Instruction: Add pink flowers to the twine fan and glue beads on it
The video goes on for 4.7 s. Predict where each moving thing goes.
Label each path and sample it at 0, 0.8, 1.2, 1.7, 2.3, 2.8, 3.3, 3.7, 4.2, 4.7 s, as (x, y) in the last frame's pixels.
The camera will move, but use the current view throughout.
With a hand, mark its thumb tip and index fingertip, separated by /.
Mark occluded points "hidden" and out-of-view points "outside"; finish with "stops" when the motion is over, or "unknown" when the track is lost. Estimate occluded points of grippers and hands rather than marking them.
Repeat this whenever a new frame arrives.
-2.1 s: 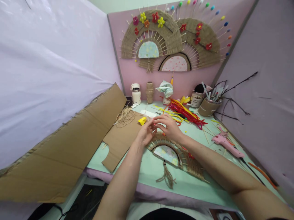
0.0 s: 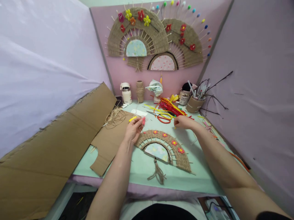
left hand: (143, 119)/(140, 119) (143, 120)/(142, 118) (137, 117)/(138, 122) (138, 122)/(138, 118) (119, 117)/(134, 112) (118, 119)/(133, 113) (122, 119)/(139, 114) (123, 119)/(140, 114) (122, 120)/(136, 113) (120, 119)/(134, 112)
right hand: (177, 126)/(176, 127) (177, 125)/(175, 127) (165, 119)/(165, 121) (143, 122)/(142, 124) (135, 138)/(131, 125) (135, 141)/(130, 125) (133, 146)/(129, 124) (134, 146)/(130, 124) (136, 141)/(131, 128) (136, 142)/(132, 125)

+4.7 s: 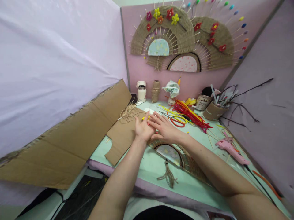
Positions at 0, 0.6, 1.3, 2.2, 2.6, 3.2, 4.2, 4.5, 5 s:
small pink clay petal: (148, 125) hidden hidden hidden (157, 132) stops
left hand: (136, 115)/(149, 110) (134, 115)/(148, 109) (136, 114)/(150, 110) (132, 115)/(141, 114) stops
right hand: (149, 139)/(146, 122) (150, 141)/(146, 125) (152, 129)/(147, 126) (159, 133)/(158, 134) (159, 133)/(158, 134) (160, 134)/(158, 135) (163, 135)/(158, 133) (163, 136)/(158, 136) (165, 133)/(159, 133)

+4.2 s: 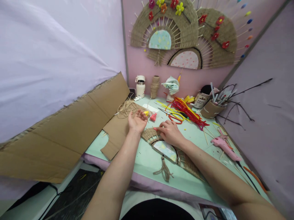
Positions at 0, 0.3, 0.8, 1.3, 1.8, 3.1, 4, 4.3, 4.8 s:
small bag of pink clay: (153, 117) (153, 117) (153, 117) (153, 117) (156, 113) (165, 118) (168, 121) (168, 122) (158, 119)
left hand: (132, 111)/(138, 110) (132, 111)/(138, 110) (133, 111)/(139, 110) (136, 110)/(140, 110) (157, 115)/(154, 112) (164, 120)/(164, 119) (167, 120)/(168, 121) (168, 121)/(168, 121) (158, 119)/(158, 116)
right hand: (161, 131)/(155, 130) (160, 133)/(155, 132) (162, 130)/(157, 129) (167, 123)/(163, 122) (182, 120)/(177, 120) (175, 120)/(170, 120) (171, 122)/(169, 121) (172, 122)/(171, 123) (175, 118)/(174, 118)

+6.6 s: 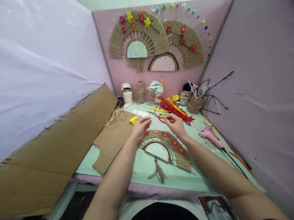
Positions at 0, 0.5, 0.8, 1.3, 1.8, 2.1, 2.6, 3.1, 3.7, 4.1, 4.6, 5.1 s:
small bag of pink clay: hidden (145, 124) (146, 123) (148, 121) (150, 120) (149, 120) (150, 121) (150, 120) (145, 119) (144, 118) (143, 117) hidden
small pink clay petal: hidden hidden hidden hidden hidden hidden hidden hidden hidden (150, 118) (148, 120) (137, 129)
left hand: (151, 120)/(150, 118) (145, 118)/(143, 121) unknown
right hand: (164, 119)/(163, 121) (153, 116)/(153, 116) (148, 116)/(150, 117) (152, 119)/(151, 120) (153, 118)/(153, 120) (152, 120)/(151, 122) (153, 120)/(153, 122) (153, 121)/(155, 119) (152, 118)/(152, 118) (151, 118)/(150, 118) (149, 120)/(148, 121) (142, 135)/(138, 124)

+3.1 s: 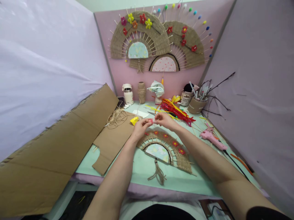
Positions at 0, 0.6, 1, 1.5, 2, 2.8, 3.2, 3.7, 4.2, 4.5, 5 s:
small bag of pink clay: (151, 121) (146, 119) (145, 118) (143, 118) hidden hidden hidden hidden hidden hidden hidden
small pink clay petal: hidden hidden (150, 118) (147, 120) (137, 130) hidden hidden hidden hidden hidden hidden
left hand: (153, 123)/(152, 124) (146, 119)/(145, 117) (144, 118)/(146, 119) (143, 121)/(143, 115) (132, 116)/(142, 113) (125, 116)/(140, 112) stops
right hand: (153, 121)/(155, 119) (153, 118)/(152, 119) (151, 119)/(150, 119) (149, 121)/(148, 121) (142, 136)/(139, 125) (141, 140)/(137, 126) (141, 140)/(137, 125) (140, 141)/(137, 124) (140, 144)/(135, 126) (141, 141)/(138, 125) (141, 144)/(136, 126)

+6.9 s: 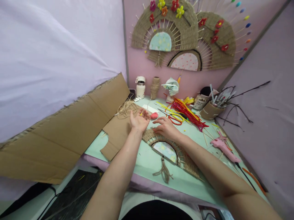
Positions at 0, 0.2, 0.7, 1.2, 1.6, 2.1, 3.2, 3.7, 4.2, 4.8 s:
small bag of pink clay: (154, 116) (154, 116) (154, 116) (154, 116) (154, 116) (154, 116) (156, 115) (165, 114) (166, 119) (166, 120)
left hand: (132, 109)/(141, 108) (132, 109)/(141, 108) (134, 109)/(141, 109) (137, 110)/(143, 109) (137, 109)/(143, 109) (137, 109)/(143, 109) (159, 119)/(156, 115) (166, 119)/(166, 112) (167, 123)/(167, 116) (166, 124)/(169, 119)
right hand: (154, 131)/(154, 132) (154, 131)/(153, 132) (158, 128)/(156, 128) (161, 139)/(156, 131) (159, 138)/(154, 132) (158, 138)/(154, 131) (167, 127)/(163, 124) (178, 118)/(174, 117) (178, 120)/(172, 118) (177, 120)/(171, 119)

